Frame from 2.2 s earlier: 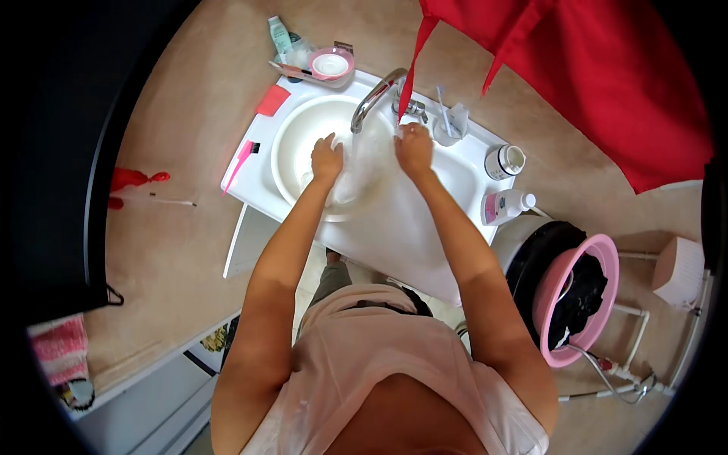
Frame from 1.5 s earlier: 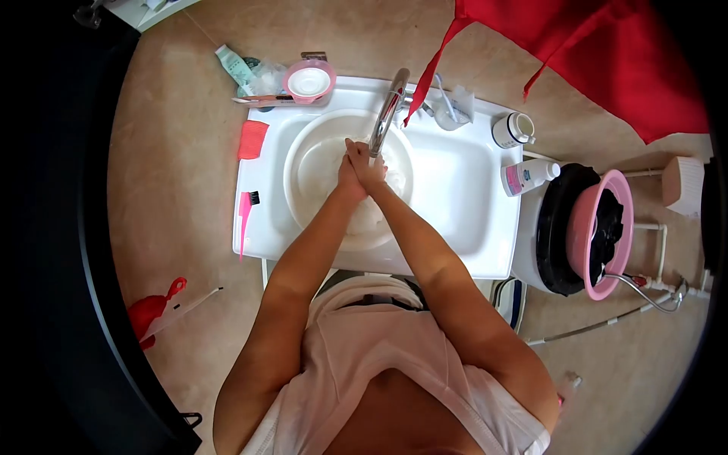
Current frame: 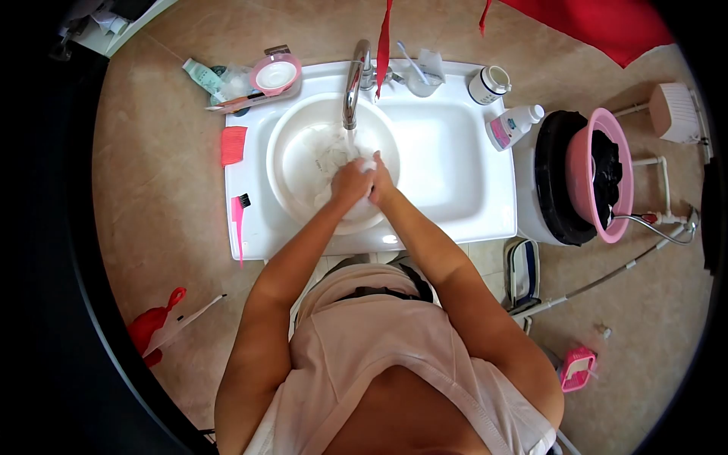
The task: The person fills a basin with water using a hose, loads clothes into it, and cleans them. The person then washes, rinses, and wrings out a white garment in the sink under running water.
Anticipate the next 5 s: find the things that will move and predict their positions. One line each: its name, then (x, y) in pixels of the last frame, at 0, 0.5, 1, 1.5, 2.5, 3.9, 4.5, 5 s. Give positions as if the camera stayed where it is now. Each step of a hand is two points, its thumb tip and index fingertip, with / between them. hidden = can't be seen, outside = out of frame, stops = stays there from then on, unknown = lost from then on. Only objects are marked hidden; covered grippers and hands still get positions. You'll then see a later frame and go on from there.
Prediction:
white garment: (350, 173) (334, 173) (325, 171) (357, 174) (339, 188) (349, 175) (332, 175) (339, 182)
left hand: (370, 171)/(364, 165) (312, 152)/(300, 151) (355, 185)/(354, 160) (379, 182)/(371, 181) (386, 172)/(377, 175) (342, 127)/(342, 127) (378, 134)/(366, 138) (352, 124)/(349, 132)
right hand: (375, 152)/(355, 160) (354, 138)/(350, 132) (366, 166)/(367, 169) (358, 154)/(346, 146) (362, 148)/(346, 153) (361, 120)/(347, 134) (361, 134)/(344, 137) (364, 133)/(348, 135)

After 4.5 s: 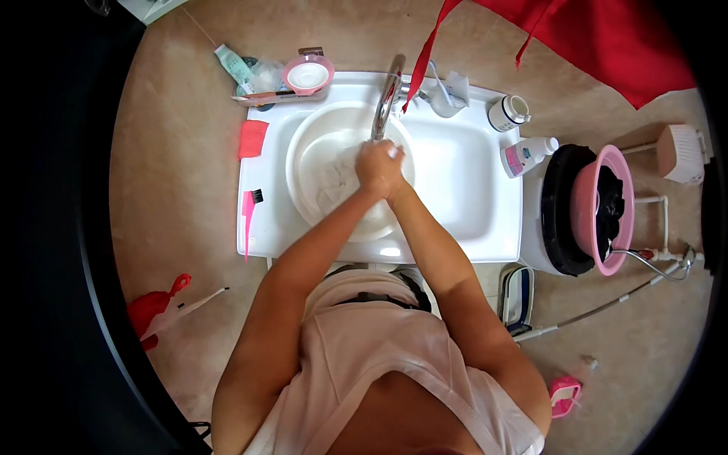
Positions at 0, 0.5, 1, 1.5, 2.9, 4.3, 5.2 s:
white garment: (350, 182) (356, 190) (365, 191) (356, 186) (373, 196) (379, 190) (365, 190)
left hand: (401, 148)/(388, 151) (377, 135)/(373, 142) (383, 137)/(375, 144) (329, 137)/(326, 149) (369, 176)/(374, 177) (381, 180)/(380, 170) (361, 175)/(353, 147)
right hand: (383, 145)/(366, 146) (387, 145)/(370, 145) (371, 160)/(361, 161) (383, 151)/(382, 150) (395, 176)/(384, 182) (400, 173)/(387, 176) (383, 180)/(387, 159)

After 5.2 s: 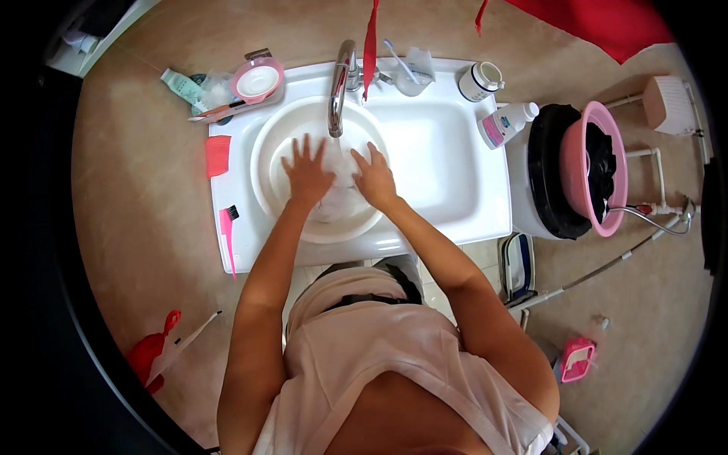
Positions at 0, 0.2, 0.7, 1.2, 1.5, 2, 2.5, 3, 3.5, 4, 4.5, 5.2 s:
white garment: (338, 188) (340, 192) (343, 184) (339, 195) (319, 188) (332, 176) (334, 179) (333, 195) (336, 197) (309, 158) (347, 202) (368, 164)
left hand: (331, 172)/(319, 144) (344, 196)/(336, 163) (345, 170)/(332, 161) (373, 169)/(365, 163) (302, 153)/(301, 142) (339, 190)/(331, 154) (338, 192)/(331, 172) (317, 200)/(314, 195) (333, 201)/(322, 189) (340, 181)/(320, 164) (277, 216)/(278, 203) (249, 158)/(225, 143)
right hand: (355, 174)/(356, 151) (349, 186)/(349, 162) (368, 149)/(360, 147) (337, 162)/(324, 160) (348, 160)/(347, 165) (347, 176)/(349, 151) (348, 181)/(347, 178) (348, 191)/(344, 177) (336, 171)/(332, 166) (337, 139)/(324, 124) (411, 177)/(392, 158) (451, 101)/(441, 78)

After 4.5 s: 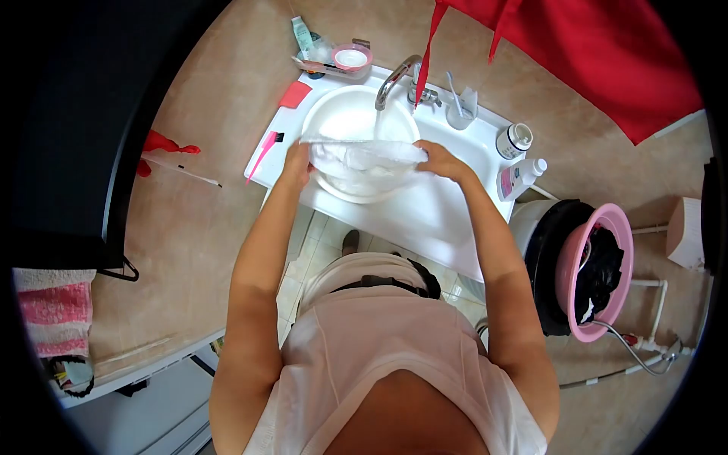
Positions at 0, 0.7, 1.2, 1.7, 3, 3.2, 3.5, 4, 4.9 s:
white garment: (362, 162) (382, 115) (357, 159) (351, 84) (357, 153) (372, 144) (364, 157) (364, 168) (384, 163)
left hand: (310, 140)/(316, 137) (319, 73)/(312, 61) (310, 130)/(310, 122) (327, 54)/(338, 33) (342, 145)/(330, 130) (357, 158)/(354, 129) (357, 156)/(358, 131) (349, 176)/(348, 173) (379, 159)/(386, 144)
right hand: (417, 169)/(411, 151) (452, 97)/(455, 85) (399, 188)/(400, 172) (357, 100)/(355, 35) (387, 158)/(373, 125) (378, 152)/(383, 127) (370, 153)/(374, 135) (370, 181)/(373, 178) (385, 155)/(381, 150)

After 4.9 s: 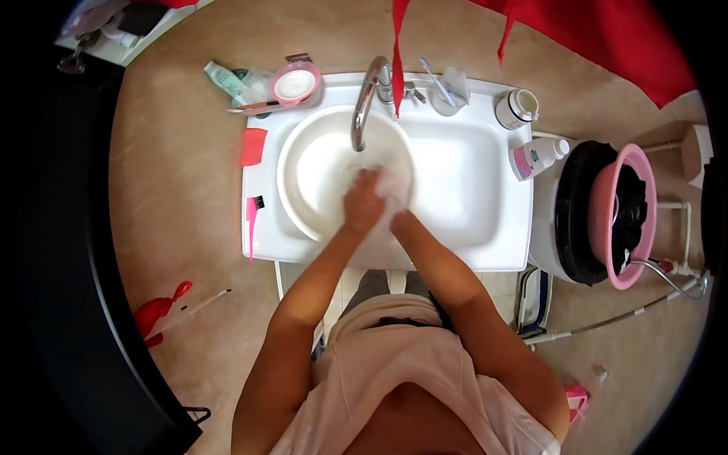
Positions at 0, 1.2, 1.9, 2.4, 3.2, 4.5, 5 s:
white garment: (384, 191) (364, 175) (365, 196) (361, 191) (355, 172) (359, 184) (367, 171)
left hand: (378, 193)/(378, 172) (354, 166)/(341, 152) (375, 174)/(362, 166) (354, 198)/(357, 167) (347, 198)/(348, 190) (342, 169)/(326, 140) (355, 198)/(352, 173)
right hand: (380, 179)/(373, 172) (360, 181)/(359, 168) (361, 182)/(348, 178) (372, 188)/(380, 159) (366, 201)/(368, 197) (380, 195)/(386, 178) (368, 194)/(375, 176)

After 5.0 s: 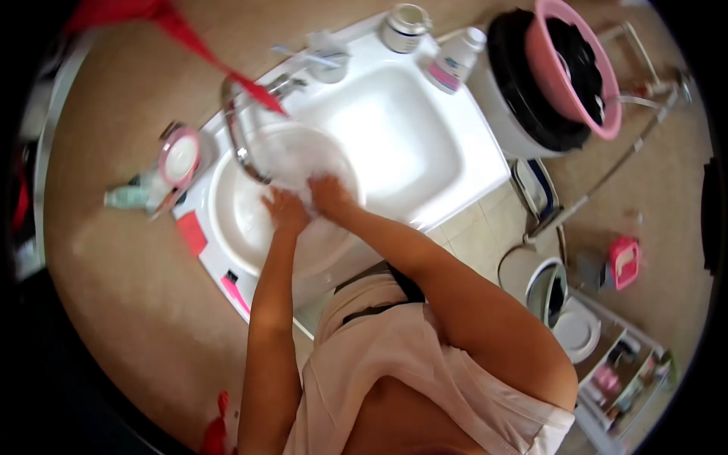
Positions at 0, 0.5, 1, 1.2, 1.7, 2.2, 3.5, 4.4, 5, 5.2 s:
white garment: (301, 182) (304, 177) (306, 197) (353, 208) (467, 155) (493, 149) (304, 205) (297, 184) (302, 197) (312, 216)
left hand: (308, 214)/(290, 194) (300, 204)/(293, 196) (279, 197)/(300, 198) (325, 184)/(331, 163) (443, 134)/(462, 125) (479, 116)/(490, 118) (309, 217)/(275, 195) (299, 208)/(295, 199) (287, 190)/(275, 165) (306, 192)/(296, 179)
right hand: (317, 202)/(312, 181) (310, 200)/(307, 188) (324, 211)/(313, 186) (364, 239)/(339, 210) (503, 136)/(480, 122) (494, 113)/(478, 110) (314, 198)/(297, 177) (313, 205)/(308, 196) (316, 175)/(321, 163) (318, 182)/(313, 175)

